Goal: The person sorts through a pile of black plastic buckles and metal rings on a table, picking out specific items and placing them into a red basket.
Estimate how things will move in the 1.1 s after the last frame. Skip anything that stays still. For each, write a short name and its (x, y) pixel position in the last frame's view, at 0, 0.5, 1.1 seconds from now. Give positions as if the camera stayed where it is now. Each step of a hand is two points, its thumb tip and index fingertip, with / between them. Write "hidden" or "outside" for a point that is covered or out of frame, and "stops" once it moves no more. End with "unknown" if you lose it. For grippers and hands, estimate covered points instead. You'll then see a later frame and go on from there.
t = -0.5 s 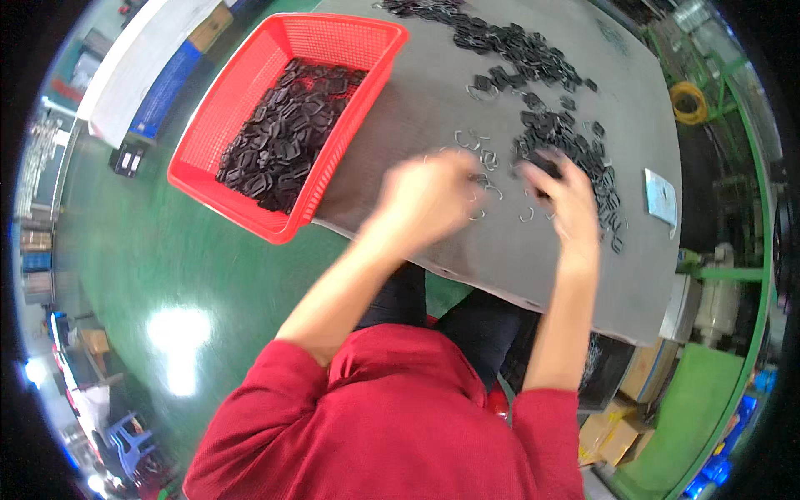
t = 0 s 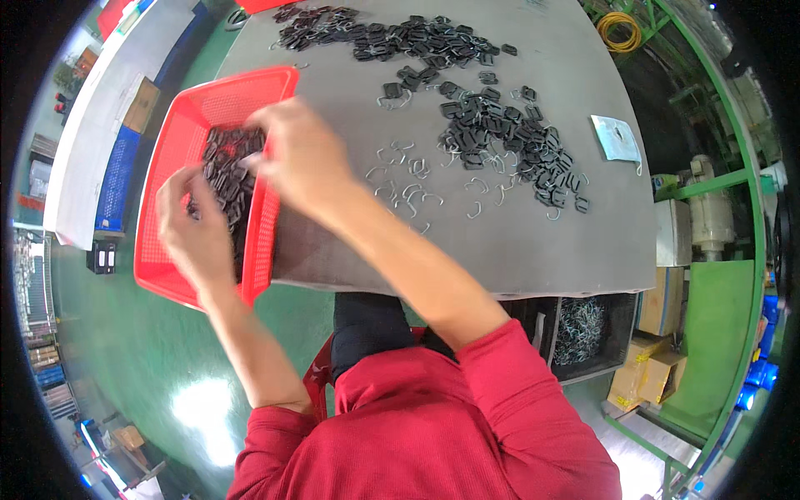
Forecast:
cluster of black buckles with metal rings: (468, 135) (460, 156) (453, 163)
small bunch of black buckles with metal rings: hidden (440, 156) (404, 176)
left hand: (198, 175)/(197, 167) (447, 135)/(451, 123) (391, 125)/(392, 131)
right hand: (251, 163)/(260, 124) (473, 158)/(469, 139) (459, 108)/(476, 113)

